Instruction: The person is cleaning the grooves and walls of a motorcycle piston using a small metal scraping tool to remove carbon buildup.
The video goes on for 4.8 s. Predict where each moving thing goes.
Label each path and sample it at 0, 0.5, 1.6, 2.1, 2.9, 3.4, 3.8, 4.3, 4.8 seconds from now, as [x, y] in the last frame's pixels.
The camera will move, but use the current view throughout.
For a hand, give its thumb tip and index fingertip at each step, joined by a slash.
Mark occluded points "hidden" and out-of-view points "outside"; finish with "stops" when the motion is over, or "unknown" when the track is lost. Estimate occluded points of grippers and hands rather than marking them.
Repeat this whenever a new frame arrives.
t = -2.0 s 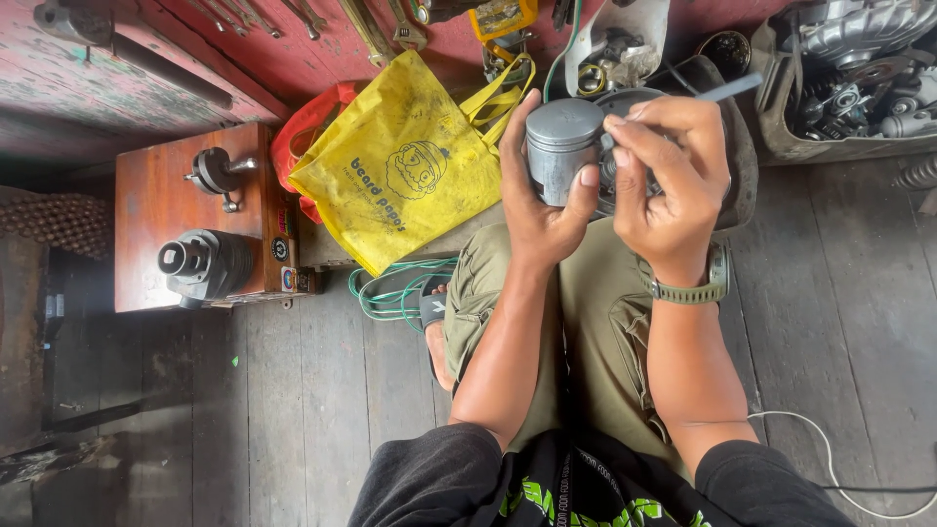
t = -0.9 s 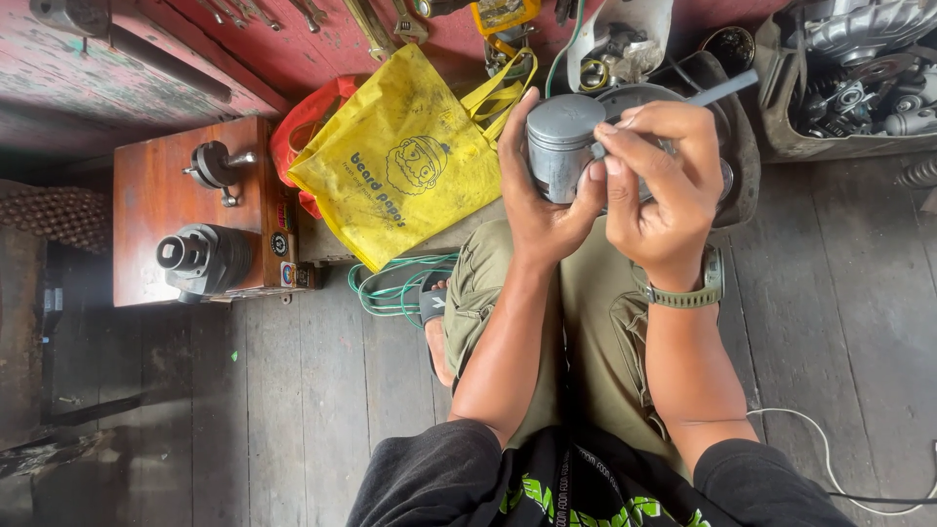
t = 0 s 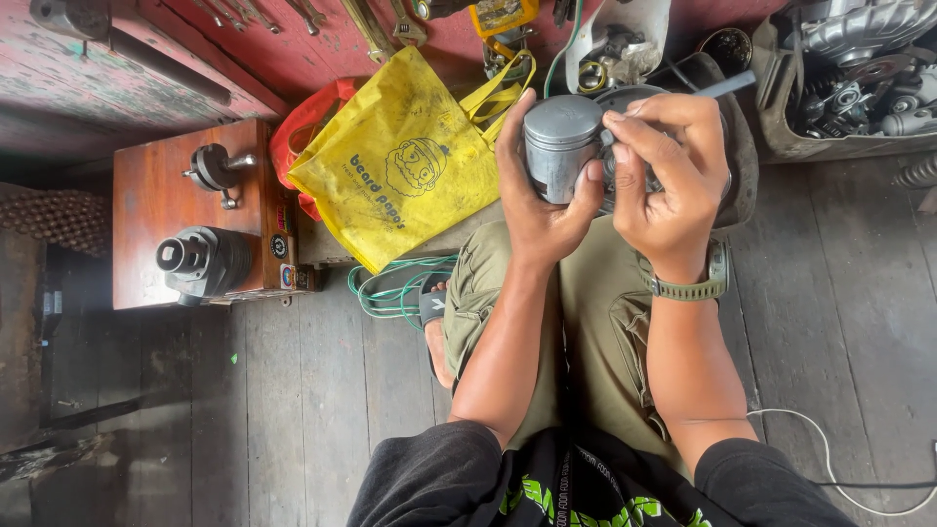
right hand: [616, 141]/[607, 121] [606, 153]/[595, 137] [605, 153]/[593, 134] [617, 139]/[608, 119] [604, 154]/[595, 131] [607, 146]/[600, 126] [616, 140]/[606, 117] [611, 146]/[601, 126] [605, 151]/[593, 134]

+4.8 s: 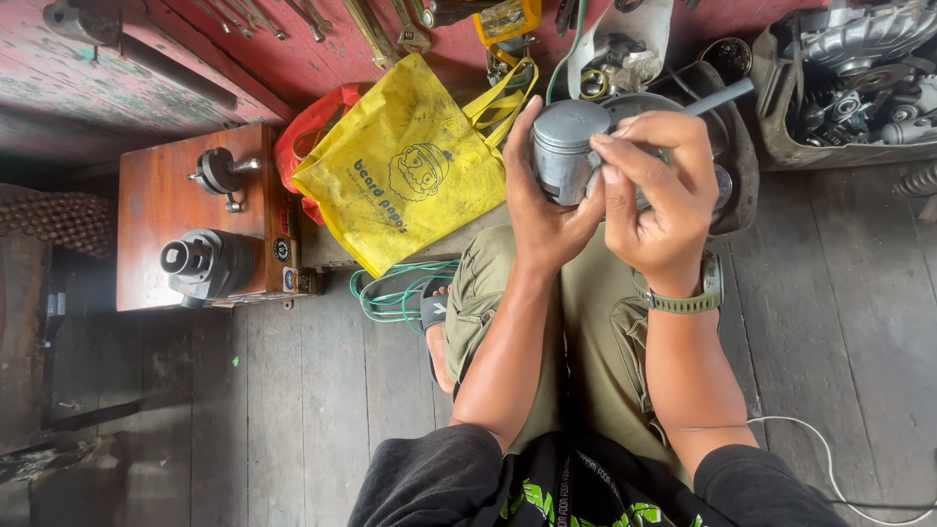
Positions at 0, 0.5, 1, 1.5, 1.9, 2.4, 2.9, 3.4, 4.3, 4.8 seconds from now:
right hand: [606, 159]/[594, 141] [621, 140]/[598, 126] [609, 150]/[587, 134] [624, 138]/[602, 122] [619, 142]/[596, 124] [607, 152]/[582, 138] [618, 145]/[593, 127] [616, 147]/[593, 128] [609, 155]/[581, 140] [625, 144]/[602, 125]

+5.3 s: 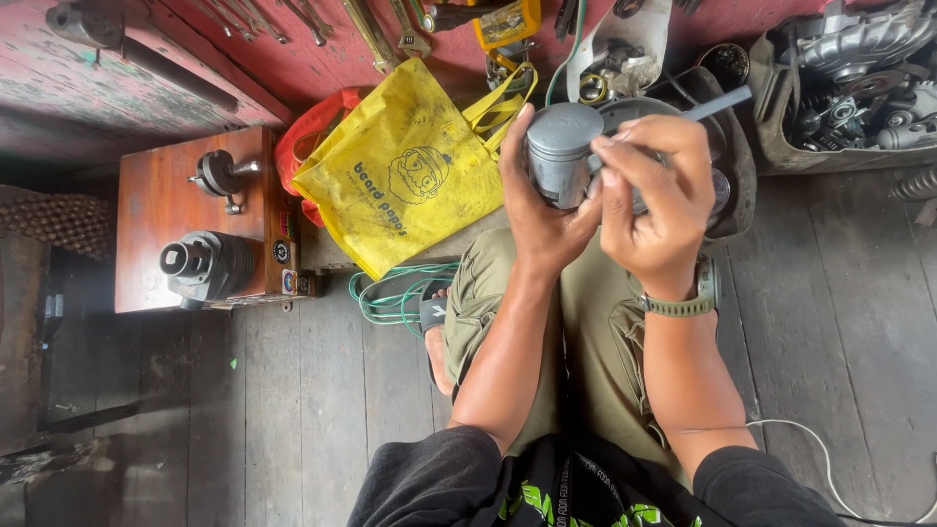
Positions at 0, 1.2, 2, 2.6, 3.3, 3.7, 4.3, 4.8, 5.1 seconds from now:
left hand: [609, 170]/[527, 112] [590, 187]/[526, 113] [568, 179]/[526, 113] [558, 178]/[529, 110] [549, 179]/[530, 111] [549, 182]/[530, 112] [550, 182]/[535, 111] [576, 188]/[544, 113] [570, 185]/[547, 113]
right hand: [612, 156]/[587, 137] [622, 147]/[604, 131] [623, 148]/[606, 130] [625, 146]/[608, 128] [623, 147]/[606, 127] [626, 147]/[609, 123] [622, 153]/[610, 130] [628, 153]/[617, 128] [633, 142]/[619, 121]

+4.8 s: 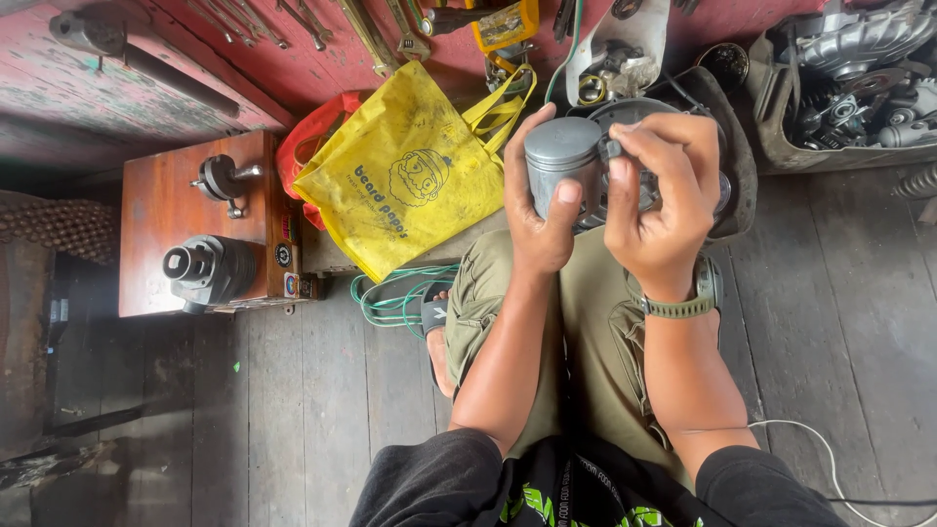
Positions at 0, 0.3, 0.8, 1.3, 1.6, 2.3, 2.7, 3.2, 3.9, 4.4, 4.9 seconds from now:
thin gray scraping tool: [659, 129] [663, 124] [654, 138] [657, 126] [654, 136] [653, 140] [649, 135] [656, 129] [658, 129] [654, 134] [645, 145]
left hand: [572, 187]/[540, 112] [566, 185]/[542, 113] [561, 175]/[545, 107] [542, 181]/[539, 112] [539, 180]/[543, 113] [544, 172]/[558, 109] [532, 169]/[551, 107] [535, 170]/[552, 109] [523, 176]/[551, 114] stops
right hand: [623, 152]/[612, 127] [628, 141]/[614, 120] [610, 162]/[600, 140] [620, 142]/[605, 124] [611, 160]/[601, 138] [604, 168]/[598, 147] [597, 167]/[593, 147] [608, 152]/[605, 130] [607, 156]/[587, 137] [599, 162]/[582, 147] [582, 183]/[559, 166]

